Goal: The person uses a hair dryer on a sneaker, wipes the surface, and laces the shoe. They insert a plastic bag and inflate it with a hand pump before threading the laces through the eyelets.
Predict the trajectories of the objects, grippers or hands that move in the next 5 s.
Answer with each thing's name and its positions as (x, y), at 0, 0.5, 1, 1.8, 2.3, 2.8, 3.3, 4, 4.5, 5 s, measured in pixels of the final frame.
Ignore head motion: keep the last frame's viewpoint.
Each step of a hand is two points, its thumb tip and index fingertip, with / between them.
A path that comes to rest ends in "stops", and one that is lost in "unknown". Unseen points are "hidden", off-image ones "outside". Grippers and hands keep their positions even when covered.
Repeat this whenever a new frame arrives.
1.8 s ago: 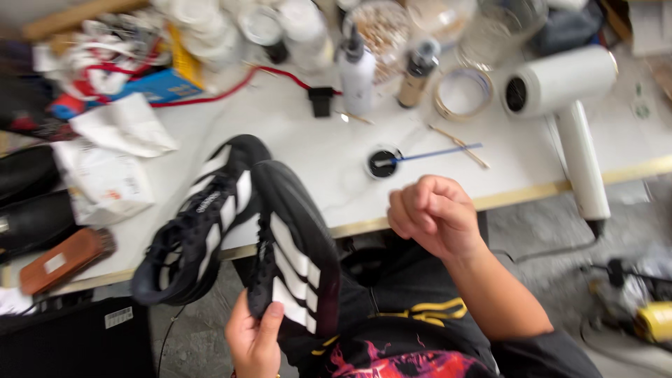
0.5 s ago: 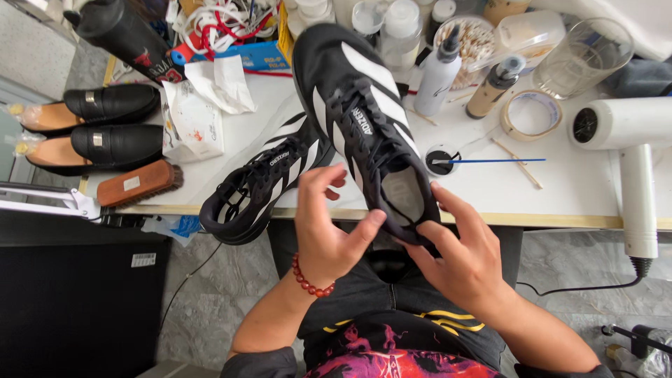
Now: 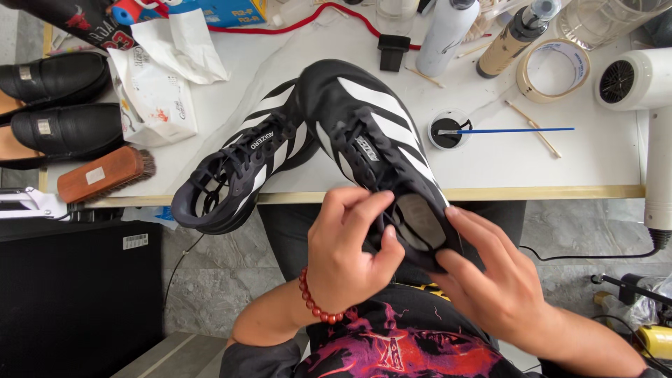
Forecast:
black sneaker with white stripes: (376, 163) (393, 178) (395, 186) (387, 196) (407, 224) (407, 224) (407, 224) (407, 224) (427, 213) (413, 209)
black shoelace: (370, 168) (379, 190) (380, 199) (333, 198) (339, 153) (414, 87) (429, 65) (444, 120) (440, 154) (441, 126)
left hand: (387, 226)/(385, 193) (388, 224)/(389, 217) (389, 223)/(386, 221) (315, 245)/(304, 233) (304, 166)/(283, 165) (391, 82)/(352, 73) outside/(479, 0) (511, 86)/(483, 74) (505, 105)/(484, 109) (549, 38)/(540, 49)
right hand: (432, 271)/(443, 250) (434, 296)/(447, 263) (423, 216)/(401, 187) (424, 224)/(408, 208) (438, 201)/(431, 192) (552, 57)/(543, 72) outside (536, 175)/(499, 158) (450, 207)/(441, 178) (417, 214)/(424, 193)

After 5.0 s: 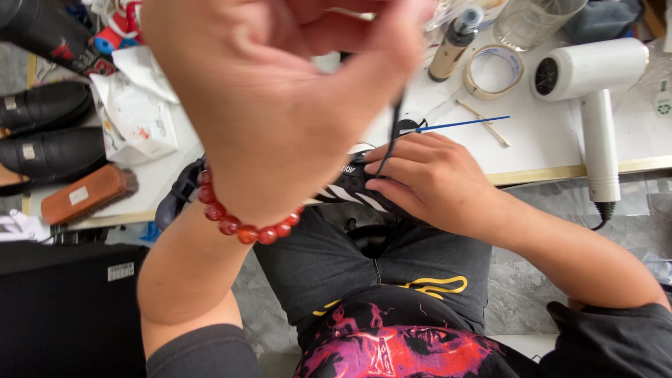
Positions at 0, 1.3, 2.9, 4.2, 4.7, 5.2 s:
black sneaker with white stripes: (362, 181) (380, 178) (355, 176) stops
black shoelace: (395, 126) (291, 87) (331, 173) stops
clear inflatable plastic bag: hidden hidden (647, 81) (517, 175) (304, 75) (280, 121)
green and white hand pump: hidden hidden outside outside outside (623, 235)
left hand: (381, 10)/(372, 15) (385, 193)/(376, 172) (195, 184)/(185, 177) (514, 180)/(517, 158) (349, 141)/(340, 106) (325, 158)/(306, 134)
right hand: (372, 191)/(375, 171) (289, 105)/(315, 104) (650, 91)/outside outside/(668, 116) outside (569, 266)/(584, 220)

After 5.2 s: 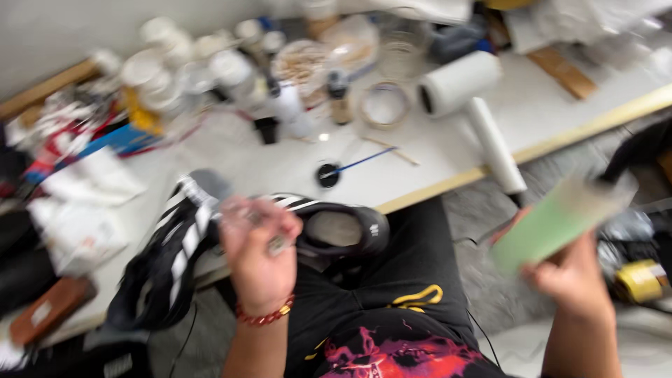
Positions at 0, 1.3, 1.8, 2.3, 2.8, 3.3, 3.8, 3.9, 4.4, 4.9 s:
clear inflatable plastic bag: (236, 194) (222, 202) (250, 205) (252, 199) (281, 234) (262, 233) (117, 311) (131, 292) (166, 272) (80, 297)
green and white hand pump: (562, 220) (376, 275) (376, 273) (372, 277) (367, 282) (341, 292) (292, 327) (292, 323) (276, 307) (283, 309)
left hand: (269, 223)/(249, 207) (247, 248)/(235, 235) (240, 249)/(235, 232) (268, 263)/(247, 238) (269, 268)/(261, 254) (238, 283)/(250, 271) (85, 357)/(117, 349) (123, 335)/(154, 330) (166, 327)/(196, 325) (149, 328)/(182, 328)
right hand: (521, 262)/(522, 215) (375, 308)/(371, 263) (375, 307)/(372, 261) (369, 308)/(366, 259) (365, 316)/(360, 267) (346, 327)/(333, 282) (329, 343)/(313, 302) (327, 339)/(311, 297) (314, 333)/(302, 288) (321, 331)/(306, 286)

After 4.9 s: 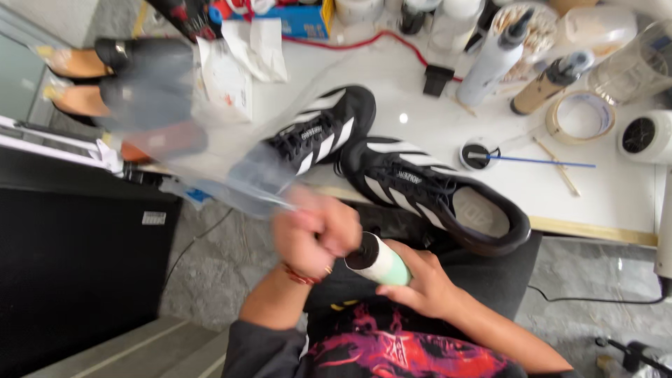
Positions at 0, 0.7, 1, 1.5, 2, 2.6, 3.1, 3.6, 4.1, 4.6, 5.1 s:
clear inflatable plastic bag: (200, 142) (282, 203) (305, 166) (314, 166) (313, 197) (324, 163) (321, 167) (304, 188) (270, 178) (239, 163) (335, 185)
green and white hand pump: (375, 259) (392, 261) (388, 261) (386, 259) (405, 266) (404, 264) (402, 269) (402, 269) (413, 274) outside outside
left hand: (282, 209)/(301, 226) (342, 244)/(350, 255) (327, 217)/(358, 226) (318, 222)/(333, 240) (337, 248)/(345, 251) (319, 225)/(348, 159) (338, 223)/(368, 225) (354, 245)/(347, 247) (279, 224)/(302, 156) (306, 189)/(299, 163) (364, 218)/(356, 166)
right hand: (382, 295)/(382, 248) (390, 293)/(398, 247) (387, 287)/(400, 244) (389, 293)/(398, 248) (399, 297)/(408, 251) (398, 292)/(412, 250) (402, 299)/(410, 254) (399, 295)/(408, 250) (415, 305)/(421, 259) outside outside

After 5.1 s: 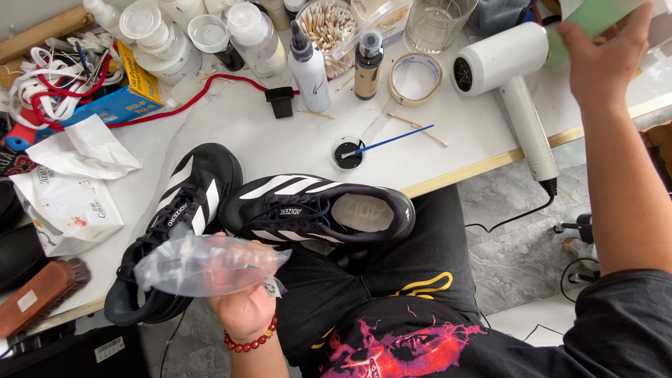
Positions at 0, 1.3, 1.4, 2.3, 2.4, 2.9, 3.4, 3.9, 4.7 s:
black sneaker with white stripes: (315, 210) (291, 211) (291, 211) (313, 225) (304, 229) (331, 232) (346, 226) (339, 232) (332, 220)
black shoelace: (302, 212) hidden hidden (307, 241) (300, 244) (331, 251) (349, 244) (348, 248) (338, 237)
clear inflatable plastic bag: (210, 266) (385, 206) (374, 205) hidden hidden hidden hidden hidden hidden
left hand: (261, 276)/(222, 235) (317, 192)/(317, 191) (315, 194)/(317, 192) (290, 271)/(259, 219) (290, 275)/(252, 225) (316, 280)/(259, 244) (313, 285)/(267, 241) (312, 303)/(274, 253) (320, 260)/(284, 212)
right hand: (562, 36)/(608, 5) (433, 224)/(394, 215) (424, 213)/(386, 219) (340, 285)/(337, 244) (329, 272)/(329, 228) (359, 258)/(360, 265) (387, 236)/(416, 253) (390, 241)/(373, 243) (368, 216)/(401, 232)

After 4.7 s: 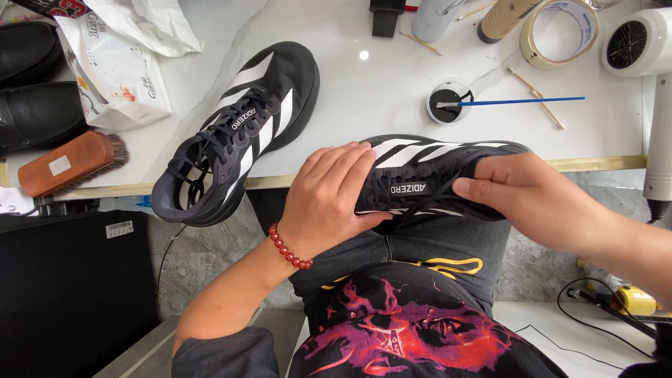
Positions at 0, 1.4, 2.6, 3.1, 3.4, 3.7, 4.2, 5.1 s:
black sneaker with white stripes: (425, 178) (396, 163) (522, 246) (522, 246) (438, 171) (437, 172) (436, 182) (436, 182)
black shoelace: (415, 196) (395, 181) (562, 57) (555, 89) (550, 90) (524, 73) (413, 148) (433, 107)
left hand: (389, 216)/(371, 151) (386, 199)/(363, 135) (544, 115)/(602, 112) (483, 62)/outside (471, 172)/(479, 133) (463, 179)/(471, 182) (426, 170)/(446, 183) (419, 129)/(462, 133)
right hand: (458, 184)/(490, 215) (427, 197)/(419, 152) (593, 104)/(631, 78) (518, 149)/(506, 135) (573, 34)/(546, 20) outside (497, 115)/(470, 52) (486, 130)/(464, 91)

